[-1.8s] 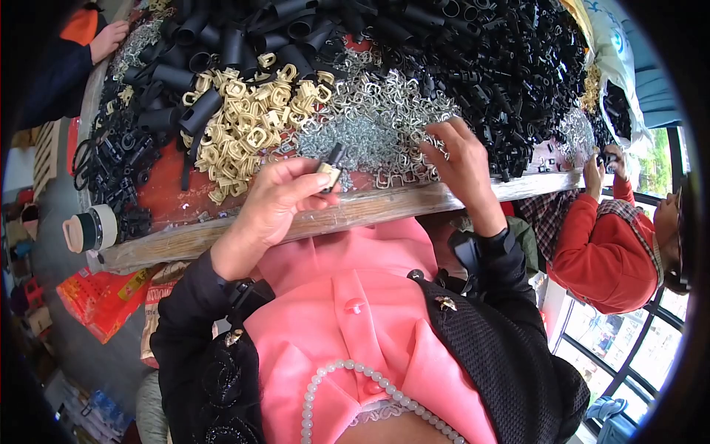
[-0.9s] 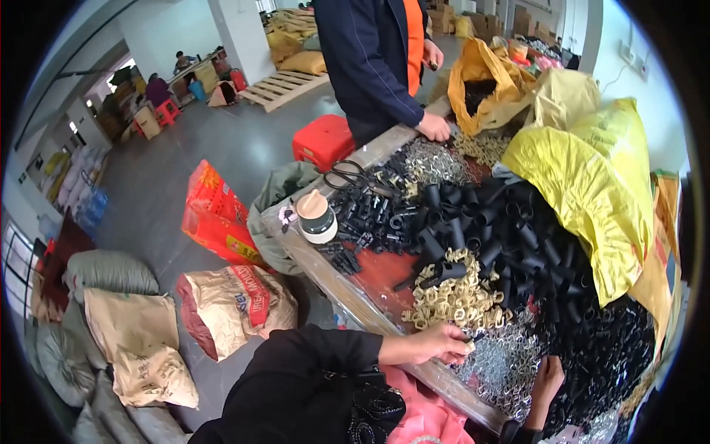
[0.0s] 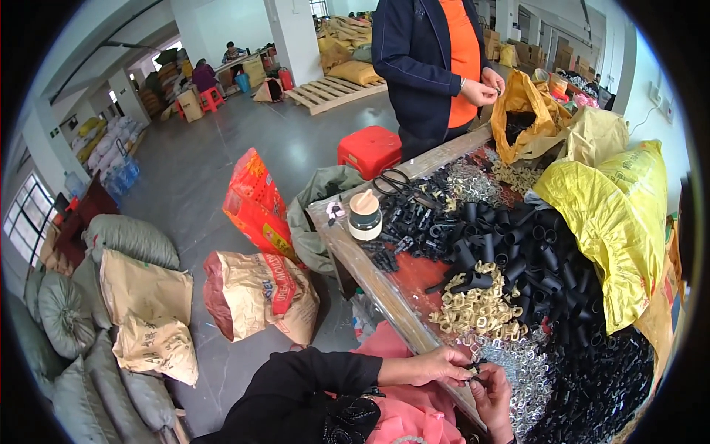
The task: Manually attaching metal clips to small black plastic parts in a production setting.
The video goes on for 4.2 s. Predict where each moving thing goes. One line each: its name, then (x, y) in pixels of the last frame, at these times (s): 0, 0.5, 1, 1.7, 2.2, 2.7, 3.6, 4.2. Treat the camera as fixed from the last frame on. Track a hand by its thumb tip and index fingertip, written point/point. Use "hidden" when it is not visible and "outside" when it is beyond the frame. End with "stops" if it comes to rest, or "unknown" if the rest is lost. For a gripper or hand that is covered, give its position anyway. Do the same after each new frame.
black plastic core with beige clip: (473, 370) (462, 351) (488, 378) (496, 353) (458, 348) (449, 358) (496, 368) (490, 360)
black tube handle with strap: hidden hidden hidden hidden (565, 343) (561, 382) (526, 375) (512, 373)
left hand: (471, 374)/(476, 372) (459, 350)/(466, 354) (484, 378)/(484, 388) (491, 356)/(490, 362) (450, 351)/(458, 346) (440, 359)/(447, 353) (492, 363)/(496, 360) (487, 355)/(489, 355)
right hand: (473, 380)/(482, 370) (455, 354)/(469, 351) (476, 383)/(493, 375) (567, 335)/(576, 329) (559, 346)/(573, 338) (570, 374)/(571, 370) (529, 385)/(536, 378) (516, 380)/(520, 375)

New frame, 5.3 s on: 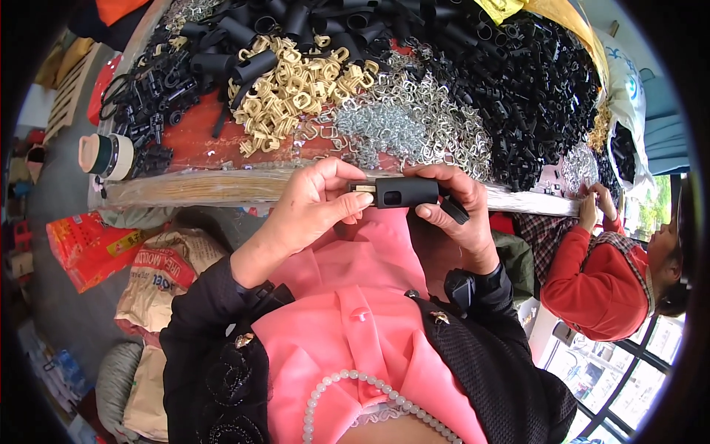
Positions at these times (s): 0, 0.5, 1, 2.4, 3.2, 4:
black plastic core with beige clip: (365, 192) (356, 182) (343, 177) hidden hidden hidden
black tube handle with strap: (406, 192) (386, 184) (380, 187) (371, 237) hidden hidden
left hand: (366, 198)/(365, 182) (357, 179)/(358, 172) (365, 191)/(355, 150) (383, 169)/(389, 131) (176, 150)/(174, 133) (187, 122)/(181, 114)
right hand: (417, 213)/(419, 174) (387, 201)/(393, 172) (386, 210)/(392, 176) (365, 265)/(354, 212) (498, 244)/(504, 234) (437, 134)/(437, 128)

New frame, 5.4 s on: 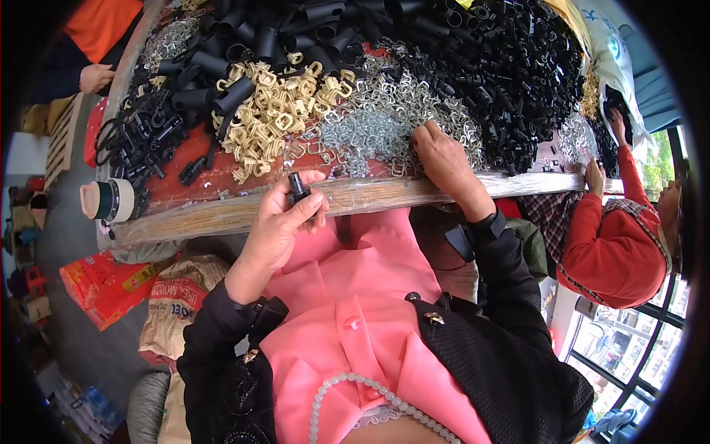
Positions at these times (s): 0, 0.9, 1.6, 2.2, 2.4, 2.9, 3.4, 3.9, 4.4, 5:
small black plastic core: (300, 193) (370, 159) (384, 137) (391, 126) (393, 129) (391, 132) (390, 131) (384, 164) (373, 183) (380, 201)
small metal clip: hidden (395, 155) (411, 143) (417, 131) (418, 131) (417, 135) (430, 130) (414, 175) (397, 183) hidden
left hand: (316, 195)/(320, 178) (390, 166)/(386, 154) (406, 139)/(402, 142) (413, 128)/(410, 132) (412, 131)/(409, 135) (414, 134)/(408, 135) (416, 135)/(413, 136) (410, 174)/(409, 171) (377, 176)/(389, 165) (373, 194)/(391, 186)
right hand: (420, 144)/(422, 138) (407, 145)/(401, 152) (417, 144)/(412, 147) (419, 140)/(420, 140) (419, 140)/(424, 137) (420, 142)/(422, 145) (434, 133)/(438, 130) (419, 178)/(422, 174) (407, 187)/(408, 182) (393, 210)/(395, 202)

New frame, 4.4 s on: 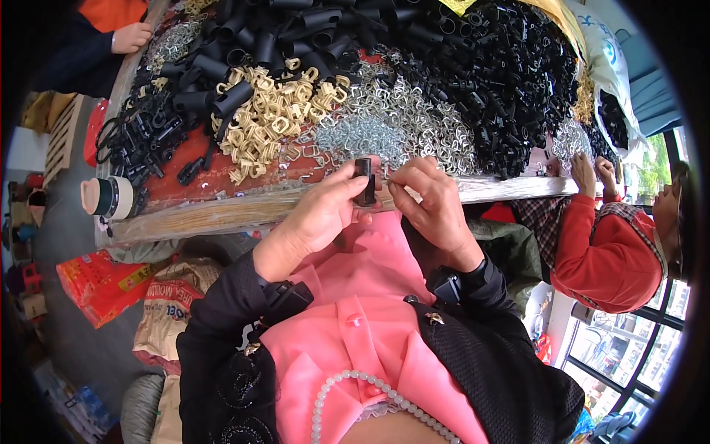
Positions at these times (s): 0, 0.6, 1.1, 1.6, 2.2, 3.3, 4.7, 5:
small black plastic core: (364, 182) (371, 200) (374, 192) (368, 161) (371, 175) (364, 174) (362, 197) (349, 203)
small metal clip: hidden hidden hidden hidden (431, 143) (390, 176) hidden hidden
left hand: (367, 174)/(380, 165) (363, 192)/(382, 186) (372, 199)/(384, 195) (359, 165)/(370, 161) (361, 182)/(374, 175) (355, 185)/(368, 173) (351, 204)/(368, 202) (340, 214)/(356, 213)
right hand: (396, 186)/(398, 180) (384, 209)/(385, 200) (380, 208)/(382, 200) (437, 131)/(439, 126) (436, 144)/(430, 140) (398, 172)/(395, 178) (365, 209)/(379, 191) (352, 216)/(361, 191)

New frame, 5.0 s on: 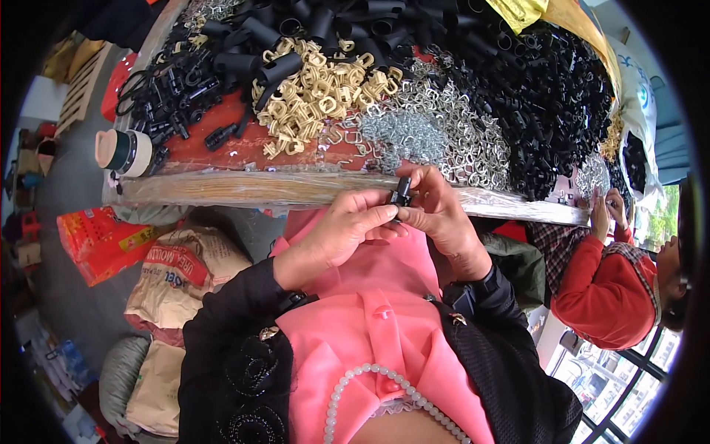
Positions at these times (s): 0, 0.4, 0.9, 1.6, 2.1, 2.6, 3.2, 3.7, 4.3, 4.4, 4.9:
small black plastic core: (401, 195) (276, 143) (319, 140) (385, 161) (403, 186) (404, 185) (407, 190) (389, 173) (402, 172) (401, 175) (403, 195)
beige plastic clip: hidden hidden (338, 164) (419, 180) (404, 200) (403, 195) (405, 202) (390, 181) (401, 186) (402, 188) hidden
small black plastic button: hidden hidden hidden hidden hidden hidden hidden hidden (447, 169) (439, 177) (407, 211)
left hand: (392, 205)/(405, 206) (276, 153)/(269, 134) (309, 149)/(325, 137) (375, 170)/(390, 159) (391, 195)/(405, 187) (391, 186)/(407, 191) (398, 188)/(410, 196) (381, 173)/(394, 171) (391, 178)/(403, 173) (390, 181)/(401, 175) (394, 196)/(404, 193)
right hand: (403, 209)/(413, 186) (405, 196)/(407, 181) (388, 188)/(392, 172) (421, 188)/(422, 183) (418, 196)/(417, 192) (415, 191)/(416, 188) (422, 191)/(425, 188) (487, 119)/(489, 113) (457, 167)/(451, 159) (447, 176)/(439, 167) (415, 217)/(414, 205)

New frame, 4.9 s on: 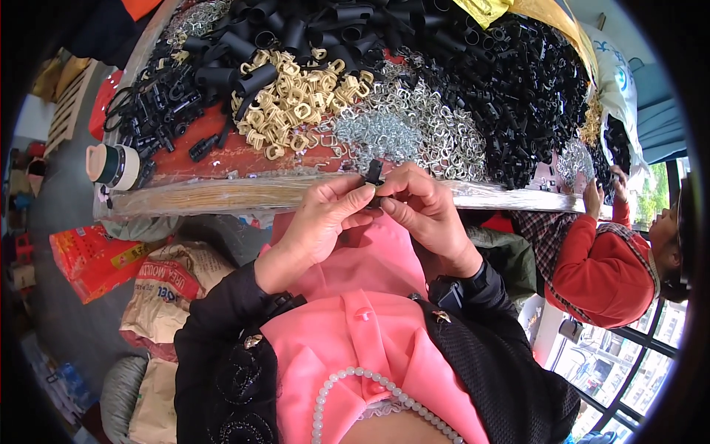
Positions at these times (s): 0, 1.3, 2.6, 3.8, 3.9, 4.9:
small black plastic core: (373, 185) (321, 155) (252, 178) (288, 195) (287, 195) hidden
black tube handle with strap: hidden (343, 37) (290, 164) (324, 201) (324, 200) hidden
left hand: (364, 187)/(375, 184) (313, 156)/(317, 140) (245, 177)/(259, 157) (291, 213)/(293, 155) (292, 214)/(294, 155) (174, 155)/(166, 135)
right hand: (385, 205)/(384, 193) (341, 52)/(352, 33) (275, 176)/(297, 134) (325, 262)/(271, 179) (323, 259)/(273, 178) (466, 291)/(470, 277)

